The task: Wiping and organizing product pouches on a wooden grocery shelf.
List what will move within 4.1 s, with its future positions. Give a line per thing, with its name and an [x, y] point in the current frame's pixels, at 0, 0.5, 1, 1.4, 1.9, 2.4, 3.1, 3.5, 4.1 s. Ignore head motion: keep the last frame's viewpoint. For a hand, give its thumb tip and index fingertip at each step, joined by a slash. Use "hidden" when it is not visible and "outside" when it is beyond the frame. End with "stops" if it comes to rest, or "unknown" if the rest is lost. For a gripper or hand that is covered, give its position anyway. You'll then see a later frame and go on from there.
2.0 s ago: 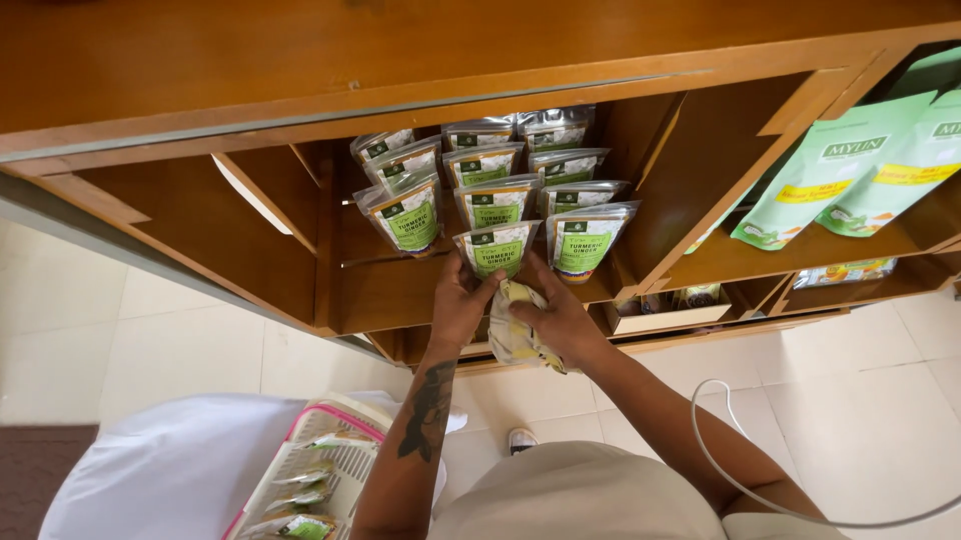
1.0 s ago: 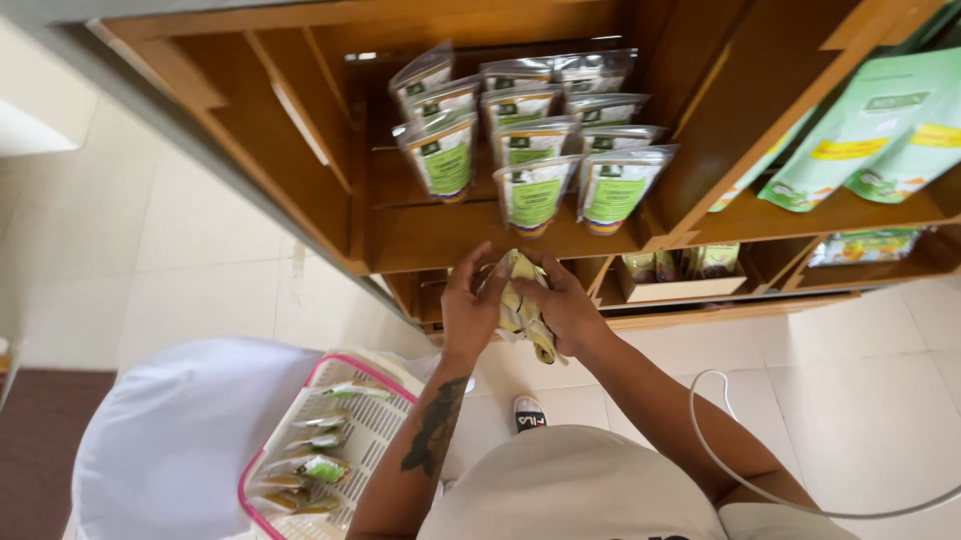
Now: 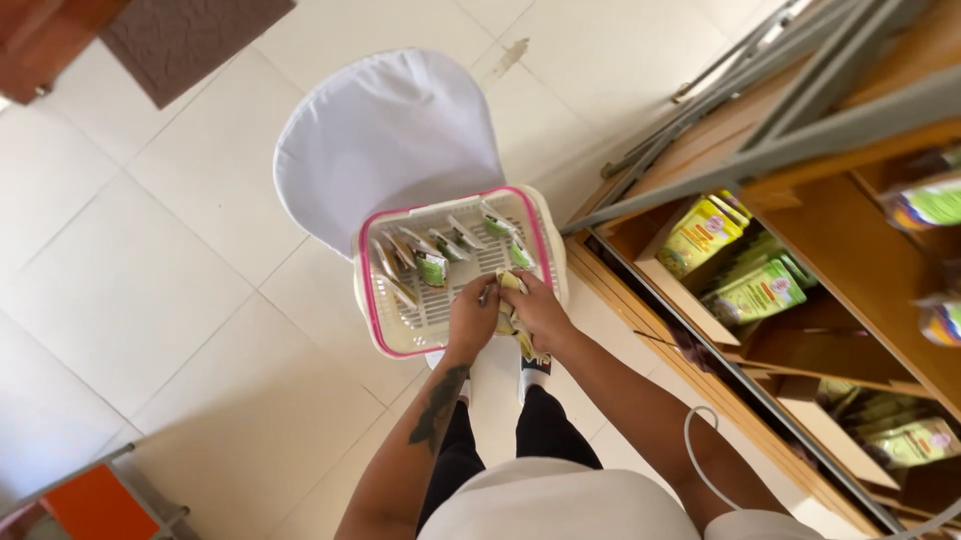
yellow patterned cloth: [514, 305] [509, 302] [517, 315] [569, 312] [571, 348] [597, 390] [600, 418] [651, 449] [792, 410]
green turmeric ginger pouch: [520, 252] [509, 259] [502, 284] [508, 307] [550, 258] [560, 276] [630, 386] [681, 354] [824, 349]
left hand: [494, 290]/[498, 278] [480, 289]/[477, 272] [466, 300]/[453, 268] [521, 331]/[519, 289] [541, 296]/[543, 260] [544, 290]/[528, 251] [666, 477]/[627, 349] [690, 446]/[653, 319] [867, 435]/[854, 349]
right hand: [503, 290]/[509, 270] [508, 293]/[511, 273] [508, 301]/[503, 287] [574, 290]/[569, 280] [528, 392]/[541, 348] [550, 434]/[577, 393] [638, 371]/[602, 361] [699, 402]/[676, 367] [838, 398]/[837, 371]

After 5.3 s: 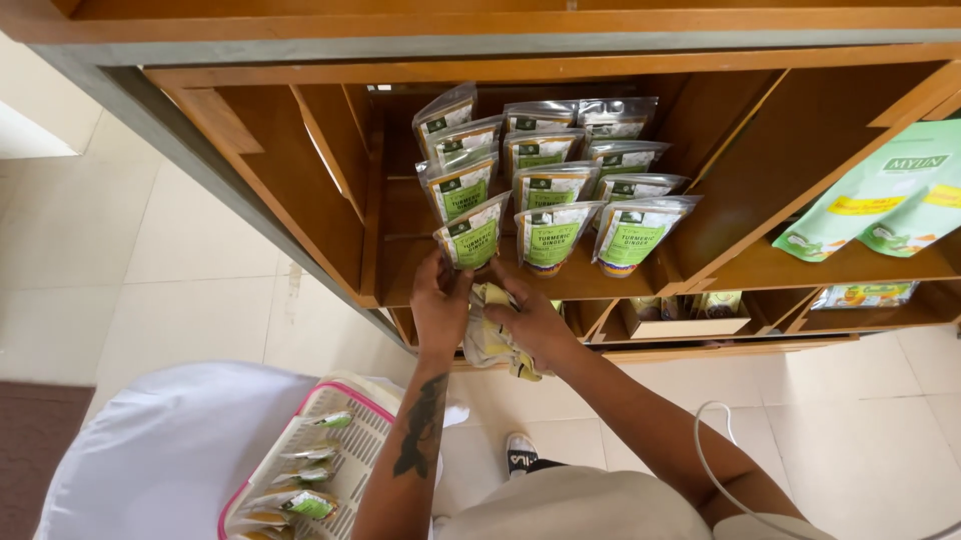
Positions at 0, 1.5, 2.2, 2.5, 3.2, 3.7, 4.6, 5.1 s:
yellow patterned cloth: [493, 330] [503, 386] [591, 313] [569, 320] [546, 339] [540, 353] [553, 333] [549, 324]
green turmeric ginger pouch: [475, 237] [484, 233] [484, 233] [484, 233] [484, 233] [489, 235] [502, 229] [502, 229]
left hand: [472, 271]/[447, 250] [479, 353]/[470, 323] [556, 286]/[537, 246] [501, 284]/[457, 253] [456, 268]/[433, 246] [456, 245]/[441, 225] [452, 251]/[437, 233] [459, 235]/[448, 223]
right hand: [486, 311]/[495, 263] [499, 356]/[497, 322] [599, 292]/[614, 248] [578, 300]/[593, 256] [551, 317]/[562, 276] [542, 340]/[551, 293] [557, 319]/[556, 281] [548, 309]/[548, 272]

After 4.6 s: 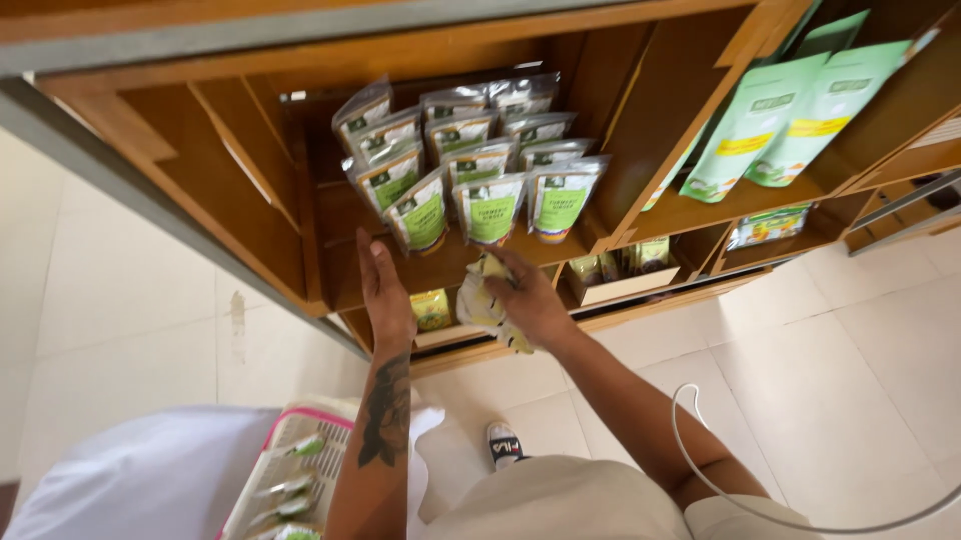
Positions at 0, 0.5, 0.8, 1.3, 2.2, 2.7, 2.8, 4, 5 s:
yellow patterned cloth: [485, 301] [481, 296] [471, 296] [470, 293] [388, 434] [286, 536] outside outside outside
left hand: [375, 242]/[359, 230] [379, 225]/[368, 218] [371, 217]/[361, 209] [364, 211]/[363, 213] [344, 402]/[341, 375] [272, 539]/[294, 520] [284, 537]/[293, 520] outside outside
right hand: [486, 287]/[479, 253] [477, 281]/[471, 247] [470, 281]/[460, 248] [470, 280]/[458, 247] [370, 416]/[355, 386] outside/[261, 529] outside/[262, 536] outside [304, 500]/[323, 537]

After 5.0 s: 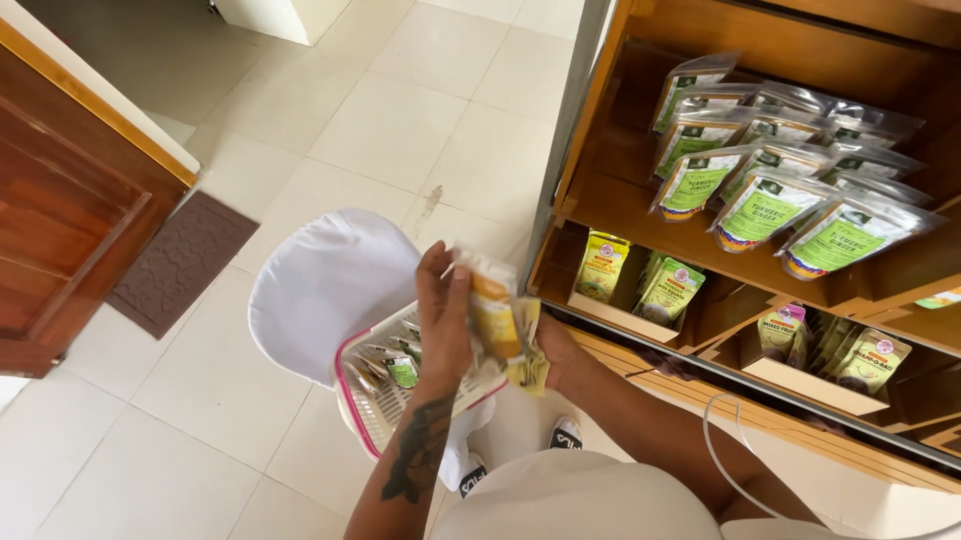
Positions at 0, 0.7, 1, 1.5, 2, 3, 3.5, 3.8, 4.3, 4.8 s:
yellow patterned cloth: [527, 345] [564, 289] [601, 289] [677, 248] [664, 245] [653, 235] stops
orange turmeric pouch: [491, 310] [499, 288] [542, 288] [619, 216] [635, 168] [644, 141] stops
left hand: [462, 272]/[441, 245] [492, 283]/[485, 255] [538, 293]/[534, 265] [628, 246]/[606, 224] [629, 193]/[601, 174] [620, 198]/[606, 165] [620, 199]/[609, 165] [627, 195]/[597, 157] [627, 198]/[615, 164] [626, 195]/[613, 165]
right hand: [521, 298]/[523, 331] [542, 271]/[539, 235] [585, 259]/[579, 248] [684, 205]/[693, 185] [651, 225]/[660, 194] [645, 213]/[649, 169] [643, 215]/[646, 172] [643, 217]/[651, 174] [645, 213]/[649, 166] [645, 207]/[651, 162]

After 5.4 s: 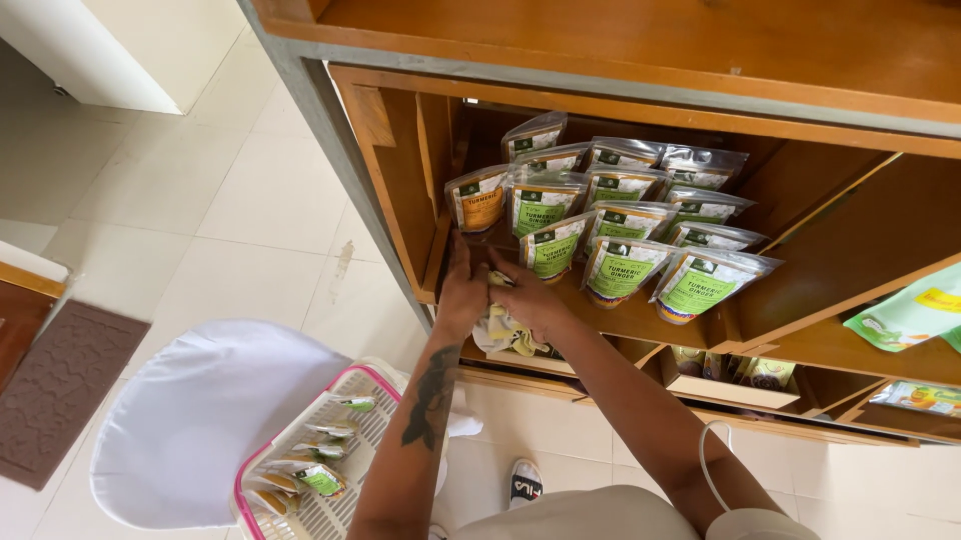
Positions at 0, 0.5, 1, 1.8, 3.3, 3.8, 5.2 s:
yellow patterned cloth: [506, 322] [503, 320] [522, 311] [531, 315] [386, 451] [340, 497] [299, 505]
orange turmeric pouch: [479, 199] [484, 191] [491, 190] [489, 175] [480, 193] stops
left hand: [486, 268]/[462, 236] [494, 254]/[471, 220] [501, 243]/[475, 223] [519, 224]/[494, 195] [377, 442]/[406, 440] [328, 493]/[332, 488] [286, 509]/[271, 480]
right hand: [491, 294]/[493, 251] [491, 301]/[495, 258] [511, 304]/[516, 270] [519, 299]/[522, 275] [364, 466]/[359, 438] [336, 490]/[325, 482] [280, 490]/[271, 481]

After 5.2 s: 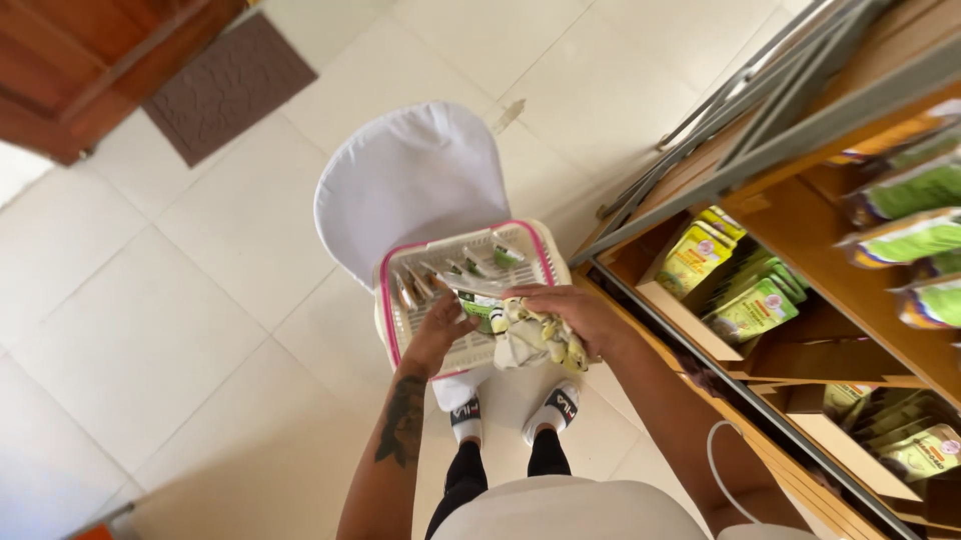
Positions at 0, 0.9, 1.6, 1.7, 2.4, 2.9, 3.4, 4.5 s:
yellow patterned cloth: [536, 336] [680, 290] [768, 394] [794, 406] [949, 378] [922, 343] [926, 339] [923, 326]
green turmeric ginger pouch: [479, 307] [599, 287] [693, 306] [715, 309] [891, 276] [891, 241] stops
left hand: [481, 324]/[465, 289] [625, 303]/[624, 280] [749, 345]/[744, 305] [760, 368]/[751, 320] [939, 315]/[915, 264] [934, 281]/[914, 226] [926, 270]/[915, 228] [870, 242]/[914, 216]
right hand: [528, 314]/[512, 299] [680, 296]/[691, 248] [748, 339]/[748, 313] [780, 349]/[784, 322] outside [937, 313]/[960, 287] [938, 311]/[958, 283] [915, 316]/outside

